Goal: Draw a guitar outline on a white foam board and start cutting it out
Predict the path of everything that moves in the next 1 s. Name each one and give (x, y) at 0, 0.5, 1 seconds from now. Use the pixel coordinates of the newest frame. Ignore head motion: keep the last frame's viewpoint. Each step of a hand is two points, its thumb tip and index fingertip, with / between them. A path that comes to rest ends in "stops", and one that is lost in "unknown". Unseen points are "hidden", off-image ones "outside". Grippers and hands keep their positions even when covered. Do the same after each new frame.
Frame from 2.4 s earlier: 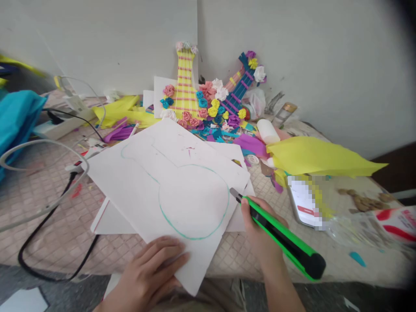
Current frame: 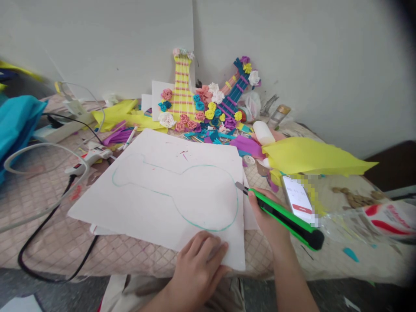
green and black utility knife: (282, 217) (287, 224) (286, 234)
right hand: (252, 194)/(253, 191) (254, 198)/(255, 196) (254, 203)/(255, 202)

